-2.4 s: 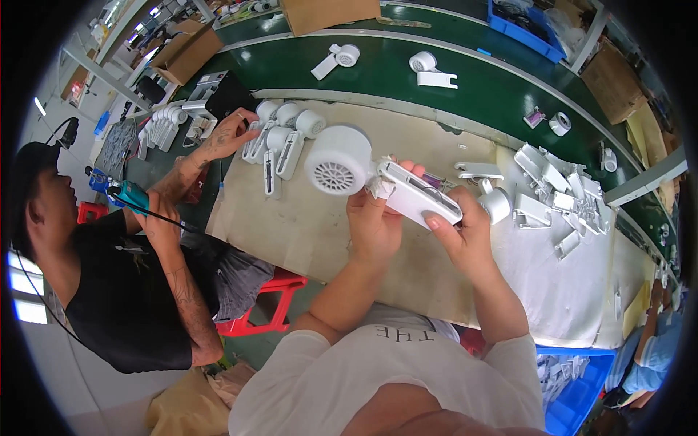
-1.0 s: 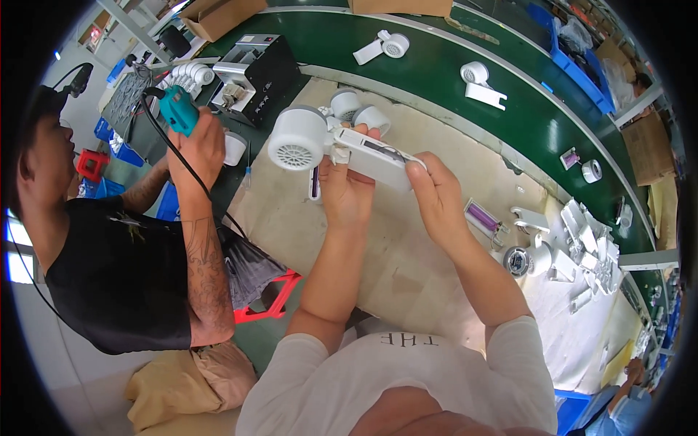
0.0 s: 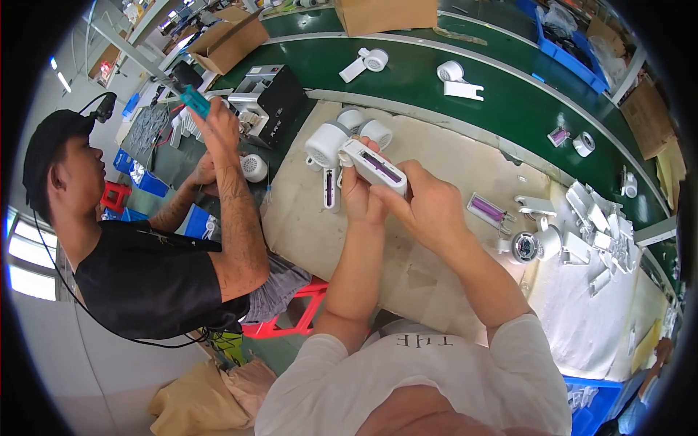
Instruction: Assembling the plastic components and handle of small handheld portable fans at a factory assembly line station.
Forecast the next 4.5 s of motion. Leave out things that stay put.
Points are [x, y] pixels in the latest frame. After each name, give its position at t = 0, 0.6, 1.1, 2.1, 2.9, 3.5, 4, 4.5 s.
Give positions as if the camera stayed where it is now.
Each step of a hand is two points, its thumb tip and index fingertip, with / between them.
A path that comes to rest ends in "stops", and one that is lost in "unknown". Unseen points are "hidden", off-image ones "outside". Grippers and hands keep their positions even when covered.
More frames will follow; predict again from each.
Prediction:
white handheld fan: [351, 156] [366, 157] [372, 161] [365, 164] stops
white handheld fan: [365, 63] [365, 63] [365, 63] [341, 57] [452, 119] [501, 258] [497, 311] [503, 324]
white handheld fan: [457, 81] [457, 81] [457, 81] [457, 81] [506, 158] [522, 172] stops
left hand: [341, 157]/[354, 139] [354, 154]/[369, 136] [362, 157]/[377, 140] [418, 196]/[420, 175] [411, 183]/[415, 164] [487, 255]/[477, 201] [479, 252]/[488, 247] [484, 300]/[489, 292]
right hand: [375, 196]/[405, 185] [404, 183]/[429, 174] [414, 183]/[439, 180] [349, 61]/[357, 42] [466, 139]/[476, 116] [531, 236]/[511, 214] [535, 293]/[527, 272] [541, 302]/[539, 289]

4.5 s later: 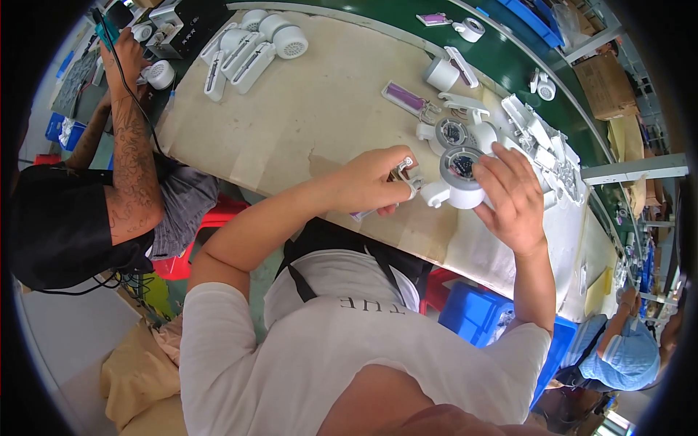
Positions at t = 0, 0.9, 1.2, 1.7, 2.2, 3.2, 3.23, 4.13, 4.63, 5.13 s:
white handheld fan: [432, 187] [457, 191] [462, 208] [443, 190] [440, 159] [398, 117] [399, 116] [371, 127] [371, 114] [289, 69]
white plastic handle cover: hidden hidden hidden hidden hidden [447, 198] [448, 198] [406, 151] [424, 160] hidden
left hand: [405, 186]/[412, 180] [419, 204]/[425, 185] [426, 224]/[424, 205] [424, 199]/[432, 192] [424, 171]/[436, 165] [394, 116]/[412, 111] [393, 115]/[411, 110] [374, 137]/[371, 110] [376, 134]/[397, 91] [288, 80]/[285, 64]
right hand: [481, 194]/[476, 169] [480, 211]/[486, 170] [470, 224]/[465, 187] [574, 148]/[574, 153] [539, 155]/[544, 156] [462, 229]/[470, 214] [464, 230]/[472, 215] [397, 167]/[407, 128] [435, 185]/[445, 175] [408, 143]/[404, 122]

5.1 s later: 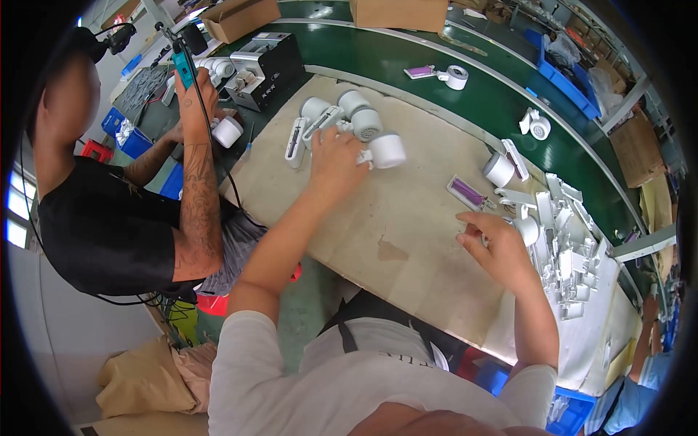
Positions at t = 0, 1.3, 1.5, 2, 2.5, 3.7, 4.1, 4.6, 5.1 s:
white handheld fan: [366, 155] [326, 127] stops
white handheld fan: [441, 75] [470, 196] [475, 237] [468, 265] [475, 272] [479, 274] [458, 282] [460, 241] [422, 197]
left hand: [363, 164]/[362, 148] [407, 149]/[431, 170] [435, 220]/[457, 242] [447, 241]/[460, 238] [454, 279]/[454, 266] [461, 280]/[463, 262] [454, 295]/[452, 279] [468, 240]/[475, 247] [434, 209]/[443, 196]
right hand: [466, 241]/[464, 221] [483, 197]/[467, 185] [493, 249]/[473, 245] [477, 293]/[495, 256] [500, 289]/[503, 269] [501, 305]/[514, 273] [487, 307]/[496, 263] [562, 263]/[575, 246] [508, 307]/[508, 284]

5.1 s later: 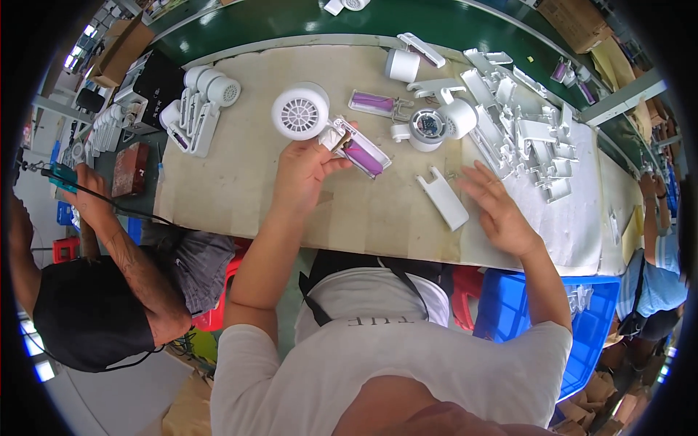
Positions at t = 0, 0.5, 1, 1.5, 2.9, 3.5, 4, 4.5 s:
white handheld fan: [328, 130] [340, 138] [322, 143] [296, 109] [231, 107] stops
white handheld fan: [346, 4] [346, 4] [346, 4] [346, 4] [364, 106] [399, 196] [364, 196] [387, 172]
white plastic handle cover: [444, 199] [383, 170] [361, 153] [347, 131] [222, 129] stops
left hand: [329, 137]/[339, 119] [337, 142]/[344, 123] [332, 148]/[319, 125] [295, 112]/[300, 79] [315, 95]/[367, 109] [358, 180]/[372, 174] [358, 182]/[369, 164] [379, 160]/[388, 133]
right hand: [476, 209]/[462, 184] [397, 189]/[393, 139] [368, 164]/[372, 110] [356, 163]/[380, 143] [399, 73]/[355, 34] [459, 204]/[452, 159] [413, 202]/[403, 194] [421, 158]/[418, 146]

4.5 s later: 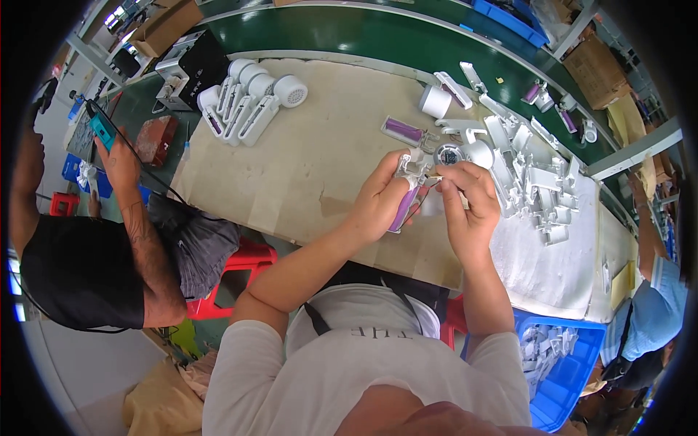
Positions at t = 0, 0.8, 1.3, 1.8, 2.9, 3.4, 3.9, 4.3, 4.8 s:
white handheld fan: [413, 190] [423, 205] [422, 207] [421, 209] [418, 206] [420, 206] [420, 205] [417, 201] [406, 199]
left hand: [406, 179]/[417, 157] [401, 206]/[422, 164] [398, 211]/[421, 167] [396, 212]/[419, 168] [411, 212]/[416, 169] [410, 206]/[416, 171] [408, 204]/[414, 168] [407, 187]/[421, 169] [389, 156]/[419, 157]
right hand: [444, 184]/[443, 172] [432, 213]/[434, 205] [430, 214]/[432, 207] [429, 214]/[429, 209] [427, 211]/[426, 203] [427, 212]/[427, 200] [427, 213]/[427, 200] [419, 200]/[437, 165] [395, 233]/[416, 180]

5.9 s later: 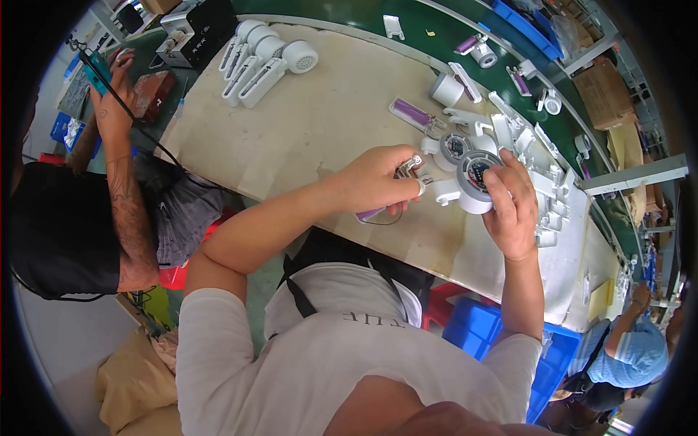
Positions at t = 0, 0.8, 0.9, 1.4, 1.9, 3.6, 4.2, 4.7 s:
white handheld fan: [438, 187] [419, 205] [419, 209] [412, 143] [384, 130] [372, 133] [325, 80] [308, 83]
white plastic handle cover: hidden hidden hidden hidden [532, 194] [412, 160] hidden hidden
white plastic handle cover: [393, 27] [393, 27] [393, 27] [393, 27] [393, 27] [393, 27] [393, 27] [334, 7]
left hand: [416, 187]/[422, 178] [398, 222]/[398, 204] [400, 224]/[400, 212] [405, 135]/[420, 141] [383, 132]/[396, 130] [382, 148]/[384, 113] [323, 91]/[318, 80] [303, 96]/[300, 75]
right hand: [486, 186]/[484, 173] [440, 220]/[437, 180] [440, 223]/[437, 183] [550, 201]/[549, 174] [532, 206]/[529, 186] [421, 170]/[415, 163] [388, 71]/[386, 68] [328, 22]/[318, 21]

